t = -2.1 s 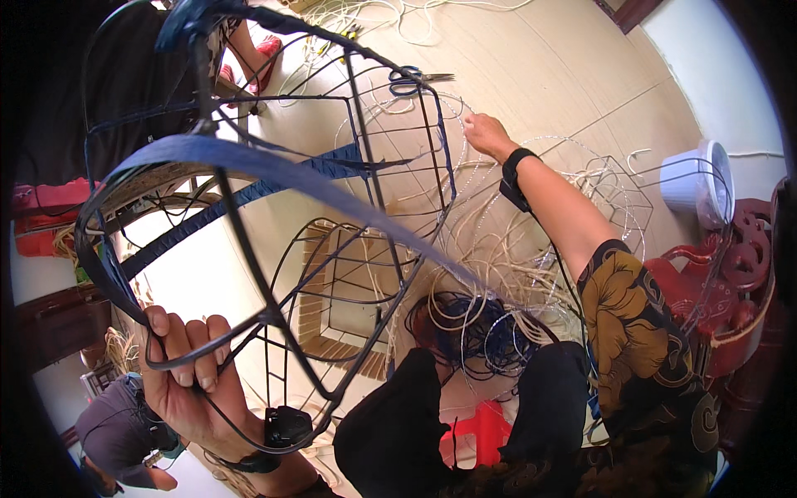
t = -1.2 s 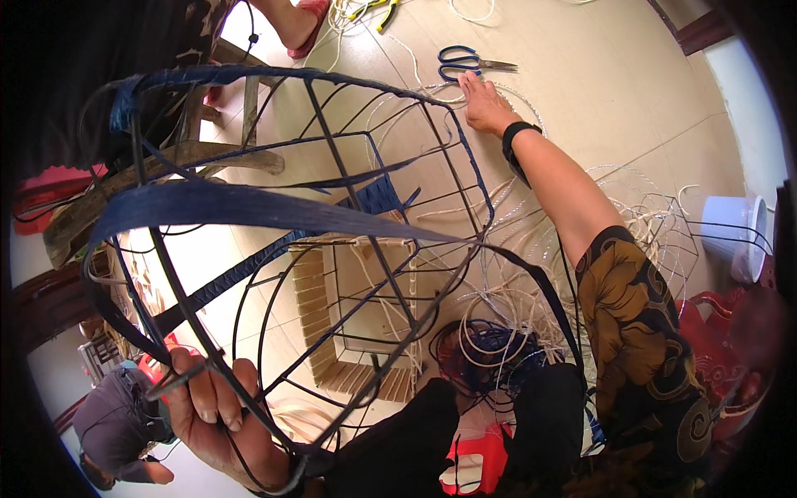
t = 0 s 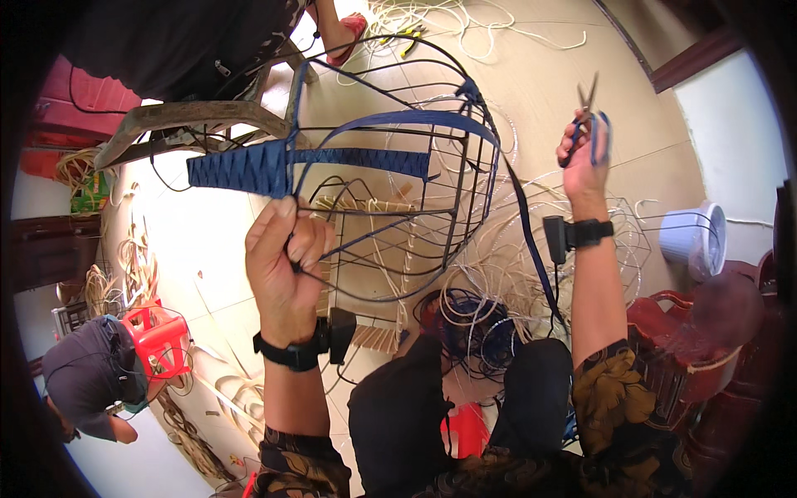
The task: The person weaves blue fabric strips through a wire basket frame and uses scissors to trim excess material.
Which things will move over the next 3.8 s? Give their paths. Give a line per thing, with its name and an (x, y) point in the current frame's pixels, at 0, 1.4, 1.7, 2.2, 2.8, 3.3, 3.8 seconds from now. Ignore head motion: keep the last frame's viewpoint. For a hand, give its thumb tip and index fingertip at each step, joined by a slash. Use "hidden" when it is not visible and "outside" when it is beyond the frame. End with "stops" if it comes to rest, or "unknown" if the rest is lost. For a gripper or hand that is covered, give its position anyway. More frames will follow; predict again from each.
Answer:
wire basket frame with blue wrapped handle: (367, 174) outside outside outside outside stops
blue fabric strip: (411, 117) outside outside outside outside outside outside
left hand: (283, 198)/(306, 207) outside outside outside outside outside outside
right hand: (598, 120)/(578, 114) outside outside outside outside outside outside

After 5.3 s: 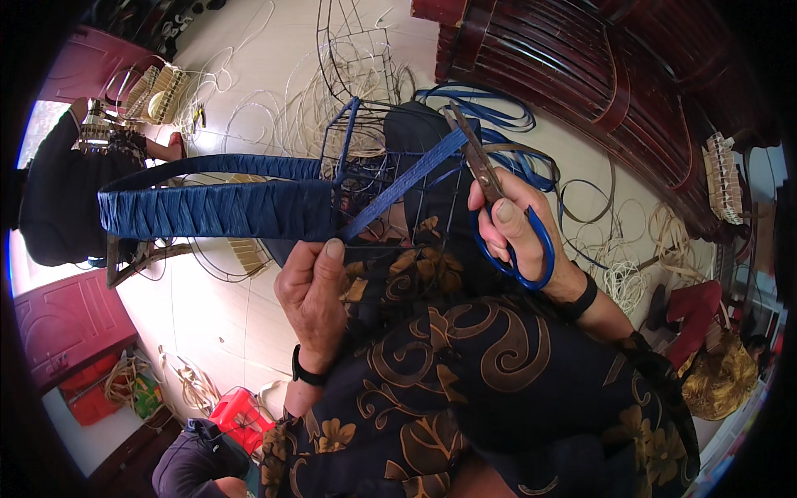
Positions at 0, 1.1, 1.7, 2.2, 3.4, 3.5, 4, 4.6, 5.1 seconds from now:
wire basket frame with blue wrapped handle: (355, 193) (351, 184) (352, 188) (319, 184) (354, 176) (356, 177) (364, 168) (334, 218) (355, 183)
blue-handled scissors: (494, 197) (455, 261) (432, 263) (394, 261) (429, 248) (428, 250) (455, 249) (413, 215) (373, 202)
blue fabric strip: (405, 183) (383, 183) (391, 189) (359, 163) (397, 155) (394, 164) (403, 151) (342, 212) (373, 219)
left hand: (331, 241)/(338, 262) (321, 230)/(333, 244) (330, 232)/(344, 243) (306, 238)/(323, 243) (360, 214)/(377, 222) (362, 214)/(379, 223) (370, 206)/(386, 213) (317, 244)/(327, 264) (362, 226)/(359, 240)
right hand: (502, 202)/(473, 208) (443, 310)/(455, 256) (419, 310)/(437, 234) (388, 305)/(399, 226) (385, 293)/(445, 237) (383, 291)/(446, 240) (413, 295)/(464, 238) (386, 239)/(346, 180) (383, 223)/(367, 190)

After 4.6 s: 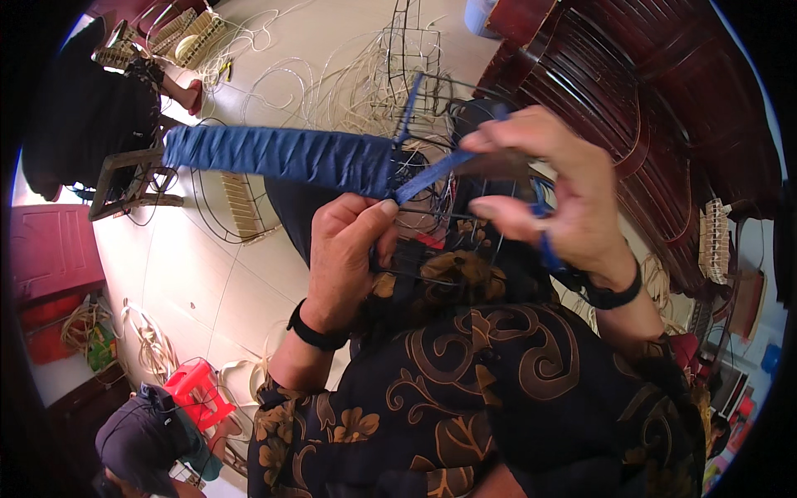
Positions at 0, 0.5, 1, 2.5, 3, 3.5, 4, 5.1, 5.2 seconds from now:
wire basket frame with blue wrapped handle: (411, 181) (431, 155) (436, 164) (442, 153) (449, 152) (448, 138) (457, 125) (454, 143) (454, 144)
blue-handled scissors: (529, 187) (453, 176) (505, 149) (572, 92) (560, 68) (574, 117) (557, 95) (560, 41) (559, 40)
blue fabric strip: (438, 172) (445, 193) (460, 180) (474, 141) (476, 116) (450, 102) (464, 100) (494, 72) (494, 69)
left hand: (385, 203)/(387, 228) (427, 199)/(420, 213) (423, 192)/(419, 208) (404, 149)/(426, 126) (435, 147)/(427, 152) (418, 143)/(410, 147) (441, 130)/(424, 141) (484, 90)/(475, 99) (484, 86)/(477, 95)
right hand: (484, 207)/(481, 135) (456, 199)/(450, 162) (484, 178)/(477, 143) (523, 122)/(532, 81) (509, 88)/(514, 36) (569, 124)/(578, 112) (541, 110)/(539, 88) (517, 63)/(528, 25) (515, 64)/(527, 25)

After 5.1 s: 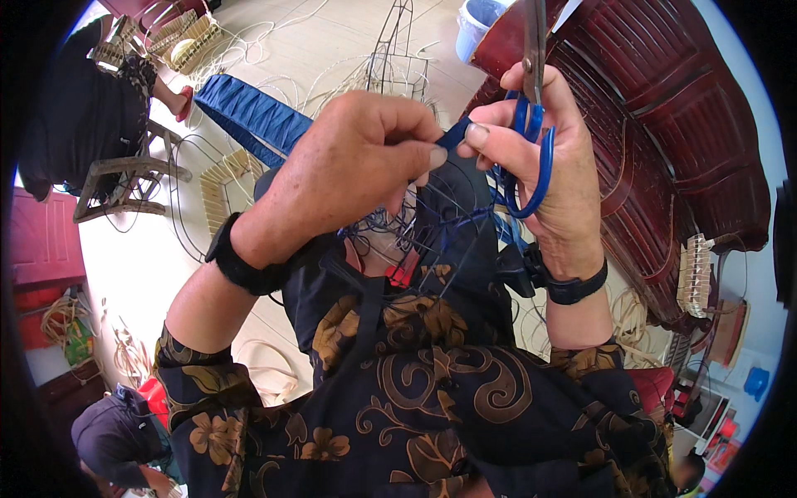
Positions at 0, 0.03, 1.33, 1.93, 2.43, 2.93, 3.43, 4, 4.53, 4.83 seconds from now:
wire basket frame with blue wrapped handle: (405, 212) (404, 214) (370, 214) (388, 219) (384, 224) (387, 225) (387, 226) (384, 216) (387, 208) (390, 209)
blue-handled scissors: (532, 102) (531, 101) (559, 119) (519, 136) (531, 148) (527, 188) (459, 173) (448, 165) (451, 148) (452, 146)
blue fabric strip: (453, 136) (454, 132) (426, 174) (430, 182) (442, 180) (431, 196) (404, 204) (394, 197) (395, 190) (394, 189)
left hand: (441, 156)/(432, 164) (441, 152)/(434, 160) (338, 219)/(340, 221) (366, 218)/(376, 225) (365, 222)/(376, 223) (365, 222)/(380, 231) (365, 226)/(378, 227) (364, 225)/(383, 230) (363, 217)/(363, 210) (368, 219)/(370, 217)
right hand: (477, 130)/(499, 79) (475, 132)/(497, 79) (490, 144)/(531, 82) (469, 158)/(507, 111) (486, 158)/(521, 118) (477, 203)/(519, 167) (411, 194)/(442, 155) (396, 179)/(433, 136) (410, 152)/(425, 122) (407, 157)/(430, 125)

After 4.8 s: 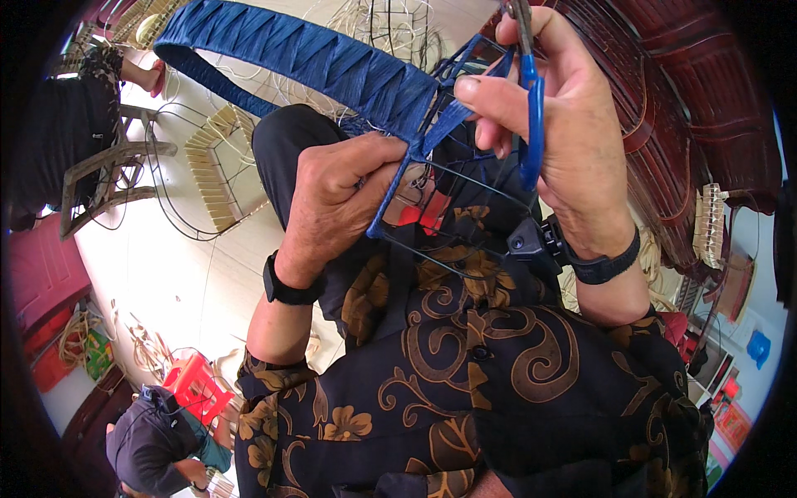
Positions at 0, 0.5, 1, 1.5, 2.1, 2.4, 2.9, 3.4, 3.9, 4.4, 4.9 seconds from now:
wire basket frame with blue wrapped handle: (430, 147) (428, 149) (430, 150) (426, 149) (469, 170) (471, 172) (467, 170) (461, 170) stops
blue-handled scissors: (528, 65) (534, 68) (546, 75) (617, 127) (582, 265) (570, 264) (598, 243) (540, 168) (550, 169) (553, 164) (547, 151)
blue fabric strip: (448, 121) (454, 124) (457, 125) (485, 127) (526, 167) (529, 176) (513, 182) (487, 185) (480, 195) (478, 195) (476, 185)
left hand: (402, 162)/(403, 159) (387, 153)/(413, 159) (405, 154)/(416, 165) (407, 162)/(412, 159) (445, 187)/(443, 194) (449, 194)/(446, 204) (448, 193)/(449, 204) (445, 193)/(444, 203) stops
right hand: (470, 77)/(489, 37) (472, 88)/(501, 44) (474, 91)/(511, 41) (565, 137)/(570, 107) (548, 306)/(555, 242) (545, 303)/(550, 249) (542, 218)/(567, 174) (497, 190)/(517, 145) (503, 191)/(523, 151) (506, 188)/(526, 150) (500, 172)/(517, 129)

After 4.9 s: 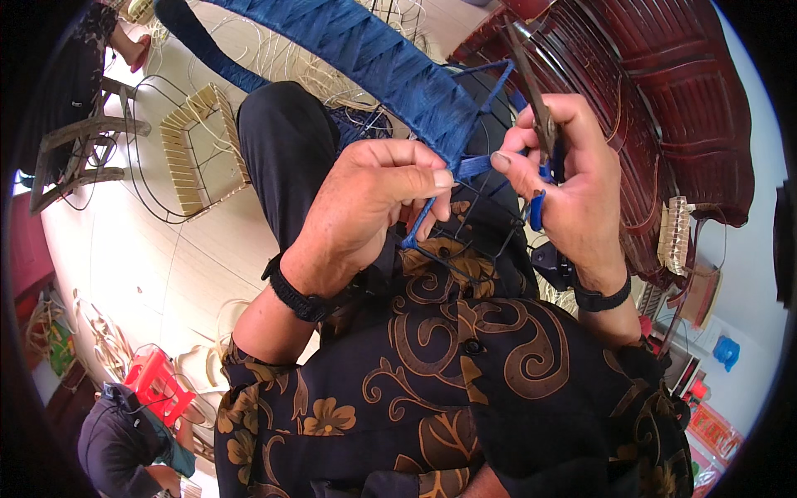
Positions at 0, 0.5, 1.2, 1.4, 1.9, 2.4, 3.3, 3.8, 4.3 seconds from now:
wire basket frame with blue wrapped handle: (461, 147) (462, 143) (449, 130) (444, 130) (441, 130) (468, 155) (476, 161) (508, 175) (509, 171)
blue-handled scissors: (544, 139) (529, 214) (492, 200) (477, 182) (472, 163) (591, 258) (537, 262) (540, 255) (606, 237)
blue fabric strip: (476, 166) (474, 167) (465, 170) (461, 159) (484, 159) (505, 160) (516, 182) (544, 200) (548, 194)
left hand: (442, 173)/(446, 178) (440, 171)/(446, 178) (443, 168)/(444, 181) (443, 166)/(444, 183) (433, 163)/(438, 179) (450, 179)/(461, 186) (468, 208)/(472, 215) (507, 219)/(514, 246) (513, 217)/(519, 240)
right hand: (498, 156)/(520, 117) (491, 190)/(510, 141) (493, 167)/(461, 138) (494, 159)/(459, 124) (496, 150)/(450, 108) (548, 291)/(555, 210) (508, 301)/(532, 244) (507, 293)/(546, 227) (572, 248)/(586, 213)

